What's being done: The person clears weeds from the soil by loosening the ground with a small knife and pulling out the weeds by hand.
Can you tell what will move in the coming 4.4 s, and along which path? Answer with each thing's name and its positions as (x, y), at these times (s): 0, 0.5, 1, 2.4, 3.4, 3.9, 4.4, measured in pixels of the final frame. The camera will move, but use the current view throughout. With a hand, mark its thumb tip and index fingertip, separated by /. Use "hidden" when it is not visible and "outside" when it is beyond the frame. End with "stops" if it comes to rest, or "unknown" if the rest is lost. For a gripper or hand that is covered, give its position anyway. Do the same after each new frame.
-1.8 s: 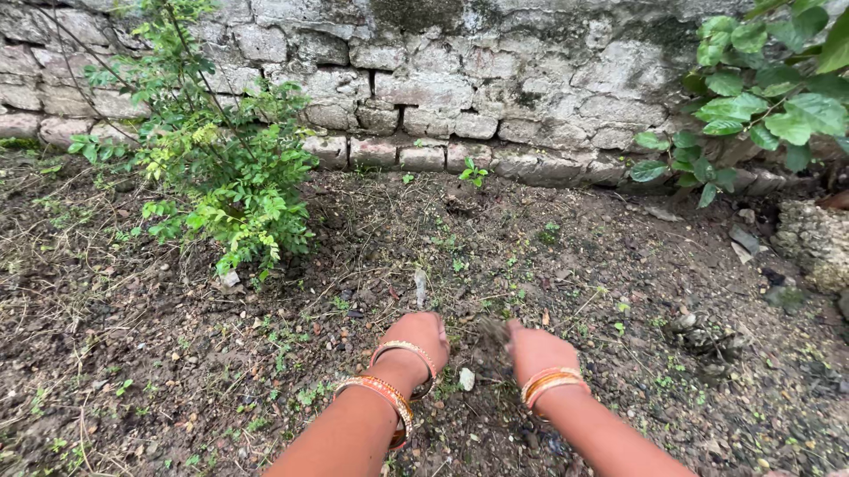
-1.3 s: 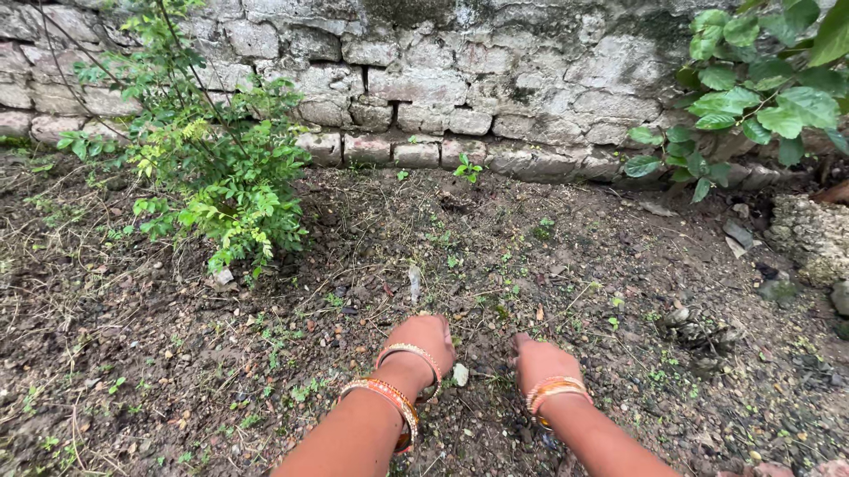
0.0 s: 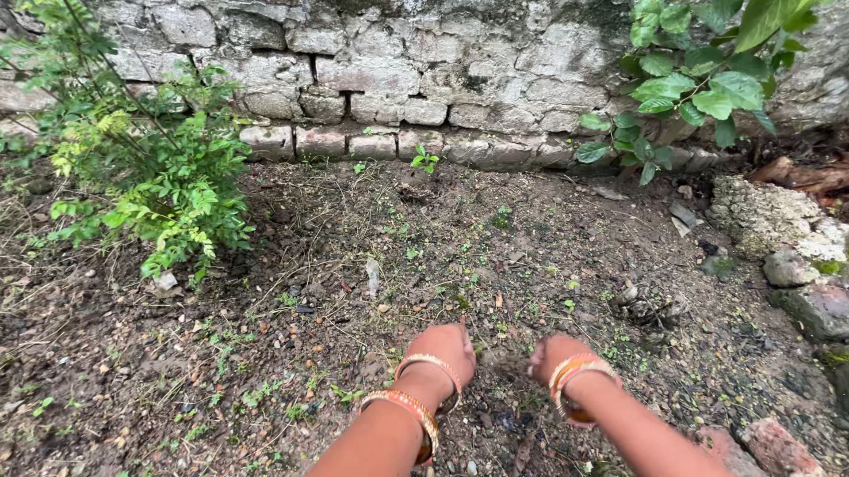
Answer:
small knife with teal handle: hidden (524, 363) (547, 352) (459, 298) hidden hidden (300, 470)
left hand: (467, 348)/(461, 350) (467, 356)/(461, 352) (480, 361)/(477, 364) (391, 351)/(395, 345) outside outside outside
right hand: (540, 356)/(546, 358) (526, 368)/(529, 359) (556, 364)/(558, 361) (479, 330)/(477, 303) outside/(269, 474) outside outside

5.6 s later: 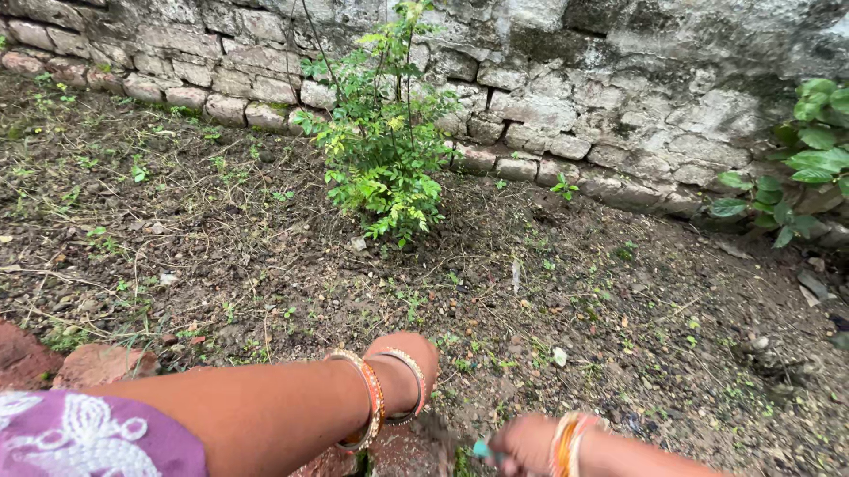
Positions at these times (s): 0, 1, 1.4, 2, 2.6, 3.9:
small knife with teal handle: (472, 447) (544, 310) (680, 318) outside hidden outside
left hand: (413, 384)/(412, 376) (508, 314)/(498, 302) (655, 309)/(638, 300) outside unknown
right hand: (490, 434)/(491, 448) (541, 323)/(553, 309) (665, 312)/(690, 305) outside unknown

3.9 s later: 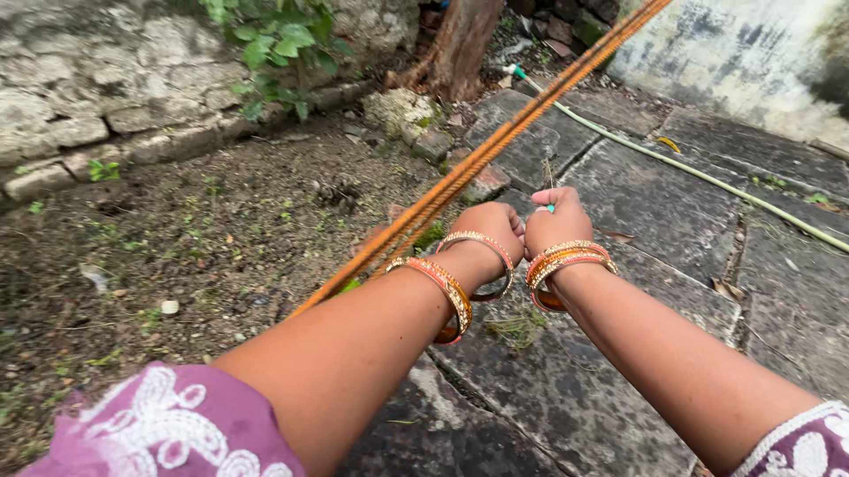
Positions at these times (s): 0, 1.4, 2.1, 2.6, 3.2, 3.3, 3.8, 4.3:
small knife with teal handle: (550, 201) hidden hidden (155, 270) (197, 292) (203, 295) (231, 310) (257, 344)
left hand: (526, 244)/(513, 239) (159, 203)/(163, 203) (124, 242)/(133, 239) (134, 286)/(140, 286) (141, 354)/(155, 331) (159, 351)/(176, 322) (217, 367)/(224, 359) (243, 387)/(245, 384)
right hand: (544, 216)/(540, 205) (169, 226)/(169, 221) (152, 245)/(151, 245) (158, 276)/(152, 264) (169, 329)/(165, 329) (197, 325)/(192, 320) (249, 342)/(237, 325) (270, 381)/(264, 357)

